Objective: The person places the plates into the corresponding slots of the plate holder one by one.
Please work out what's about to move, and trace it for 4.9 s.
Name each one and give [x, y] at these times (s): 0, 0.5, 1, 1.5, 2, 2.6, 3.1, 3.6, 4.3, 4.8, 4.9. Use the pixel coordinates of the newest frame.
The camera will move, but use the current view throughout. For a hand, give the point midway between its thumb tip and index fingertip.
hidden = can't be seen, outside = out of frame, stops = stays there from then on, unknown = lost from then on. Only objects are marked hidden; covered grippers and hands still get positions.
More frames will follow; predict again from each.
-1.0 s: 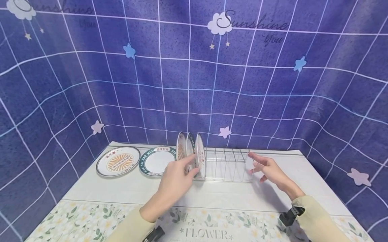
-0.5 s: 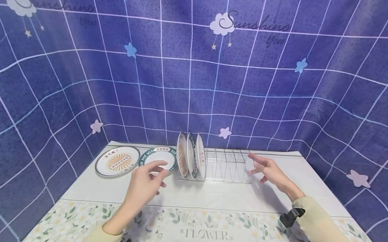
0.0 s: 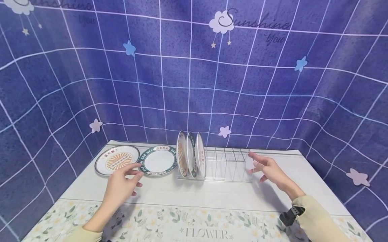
white plate with green lettered rim: [158, 161] [158, 161] [158, 161] [159, 162] [157, 167] [147, 184] [145, 198] [146, 197] [149, 197] [153, 197] [153, 198]
left hand: [137, 169] [132, 169] [138, 168] [139, 166] [133, 173] [120, 182] [121, 188] [124, 185] [127, 182] [133, 177] [135, 177]

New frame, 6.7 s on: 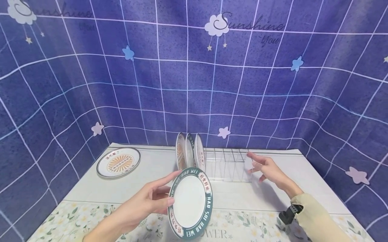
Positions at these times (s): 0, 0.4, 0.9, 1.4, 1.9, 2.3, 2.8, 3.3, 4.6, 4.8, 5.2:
white plate with green lettered rim: [190, 202] [196, 190] [200, 171] [205, 163] [209, 157] [211, 158] [211, 158] stops
left hand: [174, 184] [181, 174] [189, 160] [197, 153] [203, 147] [206, 147] [208, 150] [206, 152] stops

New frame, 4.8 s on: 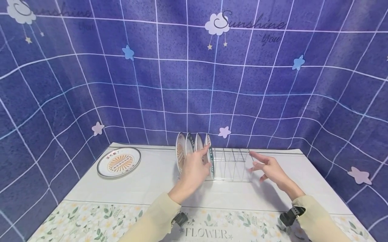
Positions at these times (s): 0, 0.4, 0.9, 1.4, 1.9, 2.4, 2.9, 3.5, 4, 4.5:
white plate with orange sunburst: [119, 162] [119, 162] [119, 162] [119, 162] [119, 162] [119, 162] [118, 162] [119, 161] [125, 162] [127, 162]
left hand: [206, 154] [206, 154] [197, 158] [154, 162] [120, 155] [100, 158] [99, 162] [100, 163] [108, 160] [110, 158]

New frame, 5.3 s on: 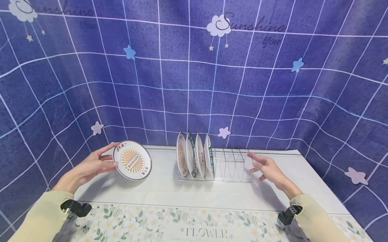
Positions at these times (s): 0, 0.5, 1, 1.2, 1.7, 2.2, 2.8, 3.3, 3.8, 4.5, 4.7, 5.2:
white plate with orange sunburst: [132, 160] [135, 161] [140, 168] [144, 172] [156, 189] [184, 192] [208, 170] [216, 158] [220, 156] stops
left hand: [115, 153] [117, 155] [121, 161] [125, 166] [135, 184] [165, 188] [195, 168] [210, 157] [221, 155] [219, 153] stops

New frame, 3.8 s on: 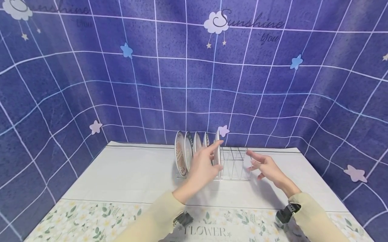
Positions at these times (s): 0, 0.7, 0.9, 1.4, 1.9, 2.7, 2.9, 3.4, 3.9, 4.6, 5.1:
white plate with green lettered rim: [207, 141] [207, 141] [207, 141] [207, 141] [207, 141] [207, 141] [207, 141] [207, 141] [204, 156] [202, 157] [200, 157]
white plate with orange sunburst: [218, 155] [217, 153] [217, 153] [217, 154] [216, 155] [216, 155] [216, 155] [216, 155] [216, 156] [213, 160] [210, 163]
metal wire plate rack: [223, 165] [223, 165] [223, 165] [223, 165] [223, 165] [223, 165] [223, 165] [209, 167] [210, 169] [210, 175] [210, 179]
left hand: [219, 153] [217, 152] [215, 152] [215, 153] [214, 159] [168, 175] [171, 175] [173, 175] [172, 177] [168, 169] [170, 164]
right hand: [245, 156] [245, 156] [245, 156] [245, 155] [244, 156] [244, 160] [245, 162] [246, 165] [246, 168] [242, 181] [233, 195]

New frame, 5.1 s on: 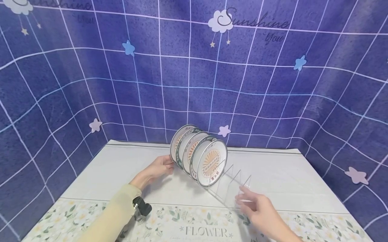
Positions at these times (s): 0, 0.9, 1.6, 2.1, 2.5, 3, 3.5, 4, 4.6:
white plate with orange sunburst: [212, 163] [212, 164] [212, 164] [211, 166] [210, 167] [206, 168] [204, 168] stops
metal wire plate rack: [213, 180] [214, 181] [213, 182] [212, 184] [211, 185] [207, 186] [205, 186] stops
left hand: [172, 164] [206, 201] [220, 194] [217, 198] [211, 198] [198, 196] [193, 196] [190, 194] [190, 194]
right hand: [236, 196] [242, 174] [238, 177] [234, 184] [231, 189] [220, 195] [214, 198] [211, 198] [210, 198]

